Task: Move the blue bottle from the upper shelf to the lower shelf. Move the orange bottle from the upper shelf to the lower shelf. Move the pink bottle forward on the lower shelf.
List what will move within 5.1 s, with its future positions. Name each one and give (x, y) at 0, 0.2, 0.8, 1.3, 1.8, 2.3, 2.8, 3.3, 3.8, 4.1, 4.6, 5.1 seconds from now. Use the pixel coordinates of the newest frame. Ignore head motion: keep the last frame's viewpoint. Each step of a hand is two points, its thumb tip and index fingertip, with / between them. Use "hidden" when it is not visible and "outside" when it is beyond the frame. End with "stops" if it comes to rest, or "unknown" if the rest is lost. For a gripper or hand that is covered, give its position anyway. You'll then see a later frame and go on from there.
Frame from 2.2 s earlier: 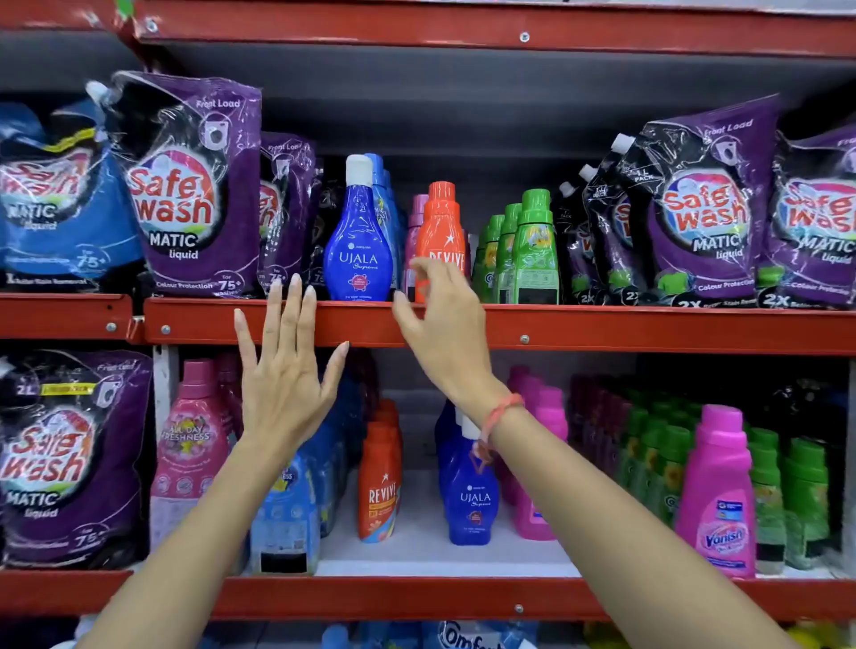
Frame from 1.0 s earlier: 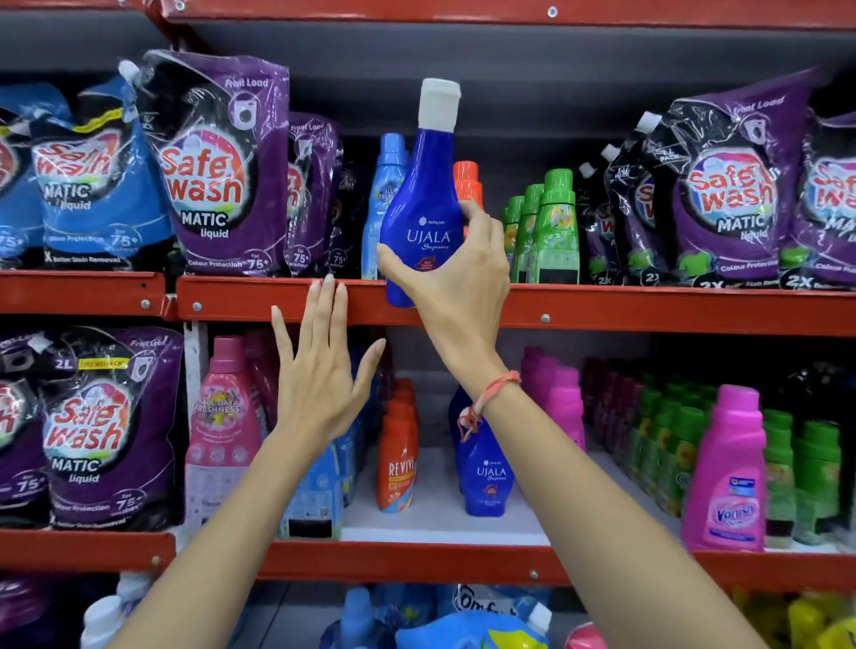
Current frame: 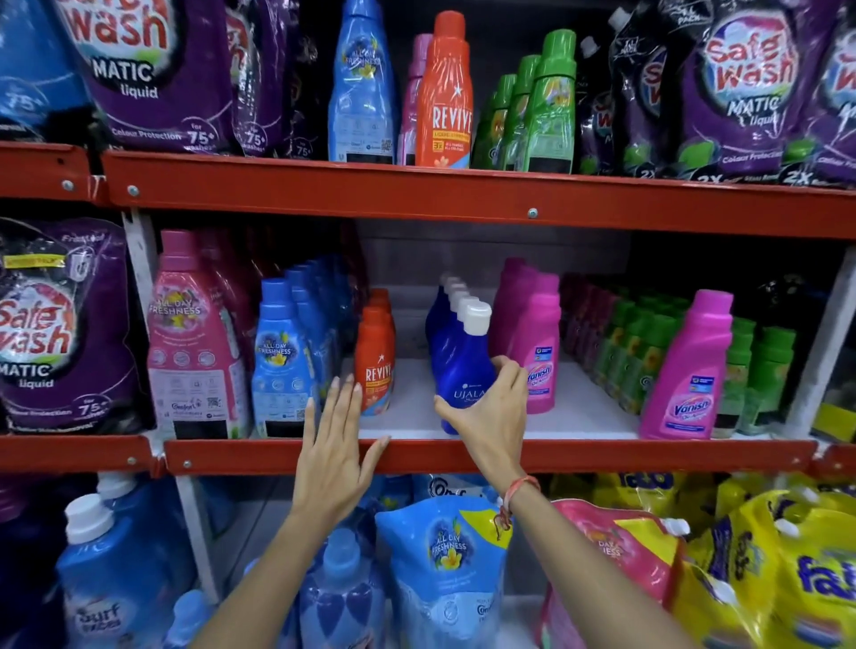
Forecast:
orange Revive bottle: (444, 96) (444, 96) (444, 96) (444, 96) (443, 96) (488, 60) (413, 297) (394, 377) (391, 381) stops
left hand: (383, 434)/(355, 387) (384, 436)/(357, 388) (382, 441)/(364, 415) (383, 440)/(355, 428) (383, 440)/(351, 434) stops
right hand: (436, 397)/(488, 363) (441, 403)/(492, 368) (459, 307)/(473, 295) (440, 127)/(496, 88) (411, 127)/(470, 117) (433, 83)/(488, 92) (381, 322)/(430, 300) (367, 398)/(412, 373) (371, 406)/(406, 381) (460, 380)/(461, 382) (648, 403)/(716, 399) (647, 397)/(721, 393)

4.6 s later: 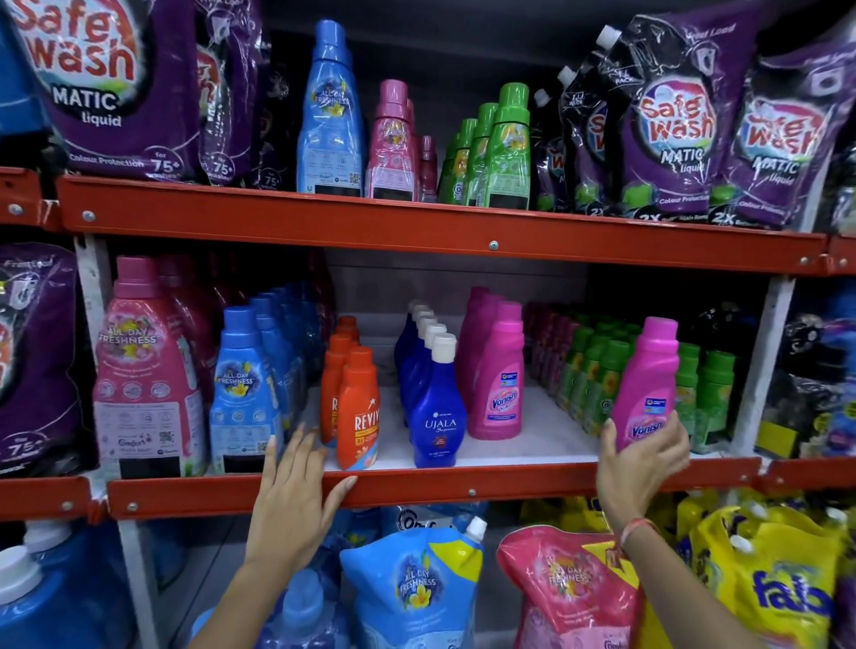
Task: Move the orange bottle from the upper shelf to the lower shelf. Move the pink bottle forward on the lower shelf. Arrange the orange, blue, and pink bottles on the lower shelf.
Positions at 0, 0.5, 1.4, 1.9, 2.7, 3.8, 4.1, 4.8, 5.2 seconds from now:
pink Vanish bottle: (646, 393) (641, 395) (530, 392) stops
left hand: (349, 475)/(319, 469) (352, 473)/(317, 468) (353, 478)/(318, 466) (349, 474)/(321, 466) (335, 432)/(351, 442) (317, 423)/(330, 419) (389, 412)/(403, 414) (411, 398)/(427, 432) (420, 417)/(439, 422)
right hand: (608, 426)/(668, 420) (607, 420)/(672, 414) (503, 419)/(553, 396) (465, 390)/(469, 359) (368, 403)/(356, 430) (420, 405)/(398, 419) (473, 398)/(464, 397) (467, 397)/(446, 419) (575, 402)/(560, 402)

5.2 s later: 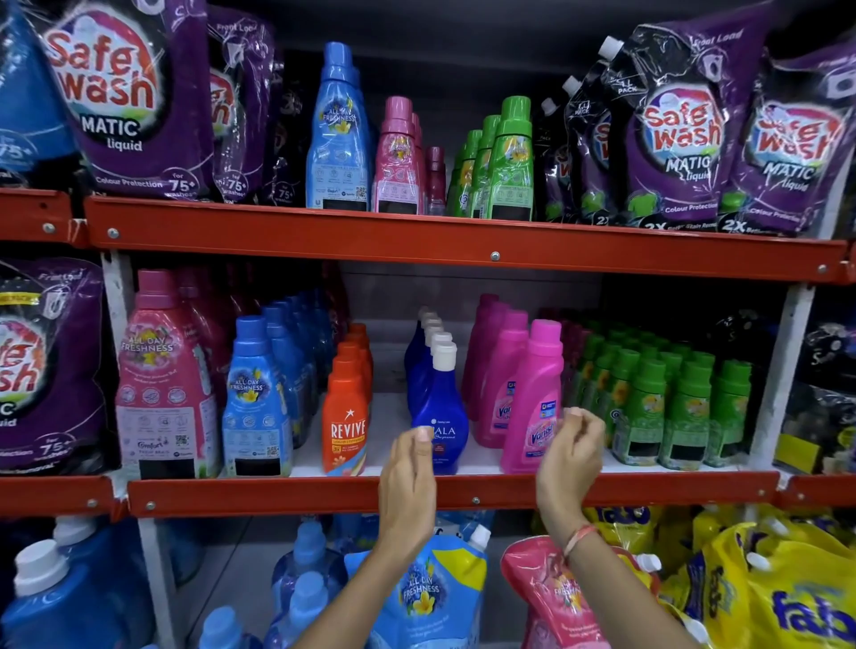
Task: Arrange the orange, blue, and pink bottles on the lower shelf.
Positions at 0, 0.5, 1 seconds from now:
left hand: (420, 425)/(442, 430) (507, 408)/(501, 430) (495, 404)/(493, 429)
right hand: (579, 412)/(564, 412) (575, 400)/(539, 441) (569, 405)/(538, 446)

